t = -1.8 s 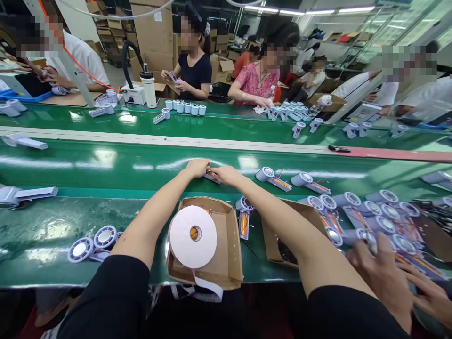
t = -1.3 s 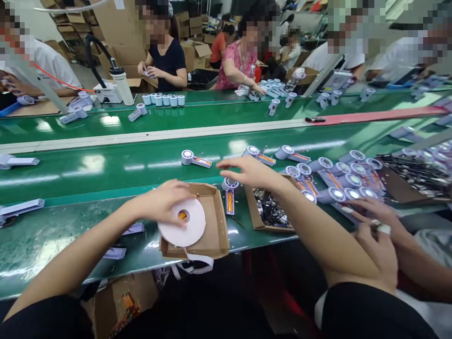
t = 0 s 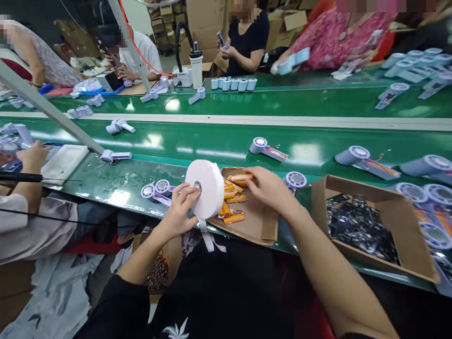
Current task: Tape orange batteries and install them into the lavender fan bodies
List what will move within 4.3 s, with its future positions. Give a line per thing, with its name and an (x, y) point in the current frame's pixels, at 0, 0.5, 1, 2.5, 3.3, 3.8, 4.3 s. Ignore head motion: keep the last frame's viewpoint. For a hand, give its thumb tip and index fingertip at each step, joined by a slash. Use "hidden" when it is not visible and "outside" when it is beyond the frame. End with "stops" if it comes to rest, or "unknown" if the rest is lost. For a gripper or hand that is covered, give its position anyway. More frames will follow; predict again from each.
white foam tape roll: (204, 188) (208, 191) (221, 197) (244, 218) stops
lavender fan body: (166, 188) (166, 188) (166, 188) (218, 150) (226, 151) (228, 152) (236, 150)
orange battery: (241, 178) (285, 209) (279, 216) (334, 215) (235, 146) (234, 153) (242, 150)
left hand: (195, 209)/(202, 193) (199, 208)/(221, 199) (205, 213)/(232, 207) (208, 156)/(208, 158) (228, 146)/(227, 148) (233, 146)/(233, 147) (236, 145)/(236, 146)
right hand: (245, 178)/(240, 173) (272, 203)/(268, 185) (269, 206)/(258, 193) (328, 219)/(350, 209) (234, 151)/(231, 143) (233, 159)/(230, 155) (237, 152)/(234, 151)

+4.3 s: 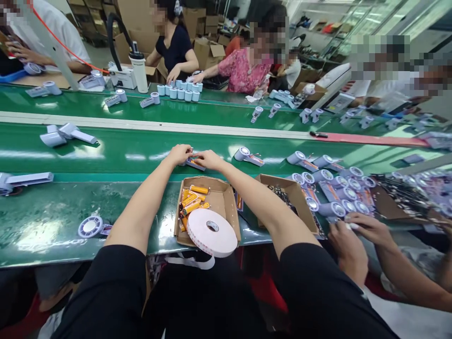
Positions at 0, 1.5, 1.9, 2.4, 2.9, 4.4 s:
white foam tape roll: (212, 231) (212, 231) (213, 228) (181, 217) (145, 204) (227, 243)
lavender fan body: (192, 161) (203, 162) (230, 164) stops
orange battery: (197, 161) (208, 163) (237, 167) stops
orange battery: hidden hidden hidden hidden (191, 200) (297, 189)
left hand: (190, 155)/(190, 156) (203, 156)/(203, 156) (215, 217)/(220, 205) unknown
right hand: (192, 162)/(190, 161) (202, 163)/(203, 162) (238, 169)/(234, 165) (211, 302)/(199, 267) (190, 217)/(186, 212) (302, 189)/(291, 179)

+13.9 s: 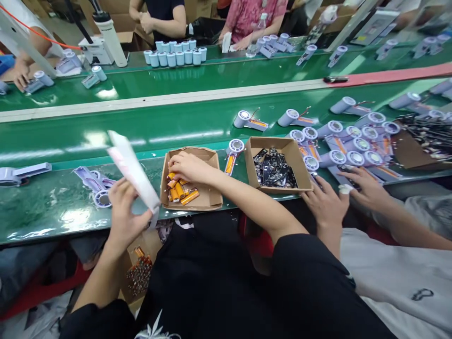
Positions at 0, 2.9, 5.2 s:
white foam tape roll: (134, 172) (193, 172) (193, 172)
lavender fan body: (88, 179) (173, 127) (204, 126)
orange battery: (174, 175) (242, 136) (208, 127)
left hand: (151, 202)/(139, 188) (174, 125)/(173, 121) (203, 125)/(206, 120)
right hand: (172, 175)/(171, 174) (229, 143)/(237, 129) (206, 131)/(205, 125)

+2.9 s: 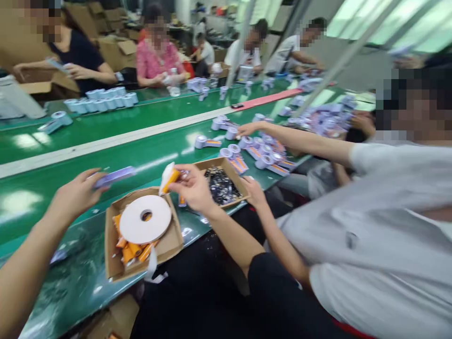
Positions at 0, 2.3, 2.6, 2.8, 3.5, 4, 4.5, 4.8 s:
white foam tape roll: (145, 218) (145, 218) (146, 219) (134, 216) (2, 268) outside (61, 266) (86, 255)
lavender fan body: (109, 179) (145, 168) (142, 176) stops
orange battery: (171, 180) (151, 168) (179, 163) stops
orange battery: hidden hidden hidden hidden hidden (134, 233) (130, 241) (155, 215)
left hand: (107, 179)/(108, 173) (147, 165)/(149, 159) (140, 245)/(150, 219) (134, 250)/(138, 223) (61, 298)/(19, 277) (76, 289)/(23, 288) (98, 291)/(58, 282) (105, 284)/(84, 270)
right hand: (164, 188)/(170, 169) (149, 171)/(148, 166) (189, 225)/(188, 230) (169, 250)/(168, 244) (149, 242)/(158, 236) outside/(136, 324) (133, 239)/(128, 234) (151, 205)/(141, 199)

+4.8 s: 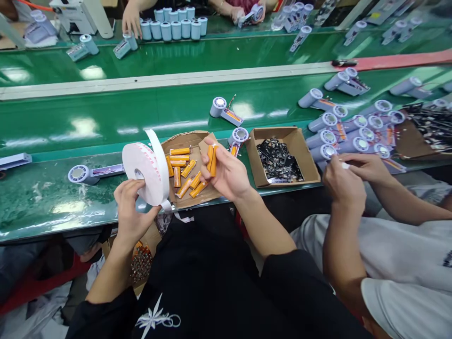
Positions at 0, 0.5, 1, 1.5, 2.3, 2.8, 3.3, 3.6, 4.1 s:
white foam tape roll: (145, 173) (152, 176) (160, 180) (169, 183) (204, 171) (198, 176) stops
lavender fan body: (93, 173) (93, 173) (93, 173) (93, 173) (93, 173) (99, 166) (127, 139) (172, 122) (176, 118)
orange battery: (212, 160) (274, 152) (239, 178) (238, 182) (280, 145) (281, 165) (282, 182) (234, 136) (186, 110)
left hand: (156, 200)/(146, 182) (160, 199)/(155, 185) (164, 201)/(168, 190) (168, 203)/(179, 196) (196, 206)/(205, 184) (92, 173)/(101, 167) (124, 146)/(129, 142) (163, 126)/(170, 127) (176, 114)/(176, 115)
right hand: (213, 148)/(200, 141) (242, 168)/(255, 153) (226, 182)/(223, 179) (227, 196)/(218, 168) (283, 139)/(288, 135) unknown

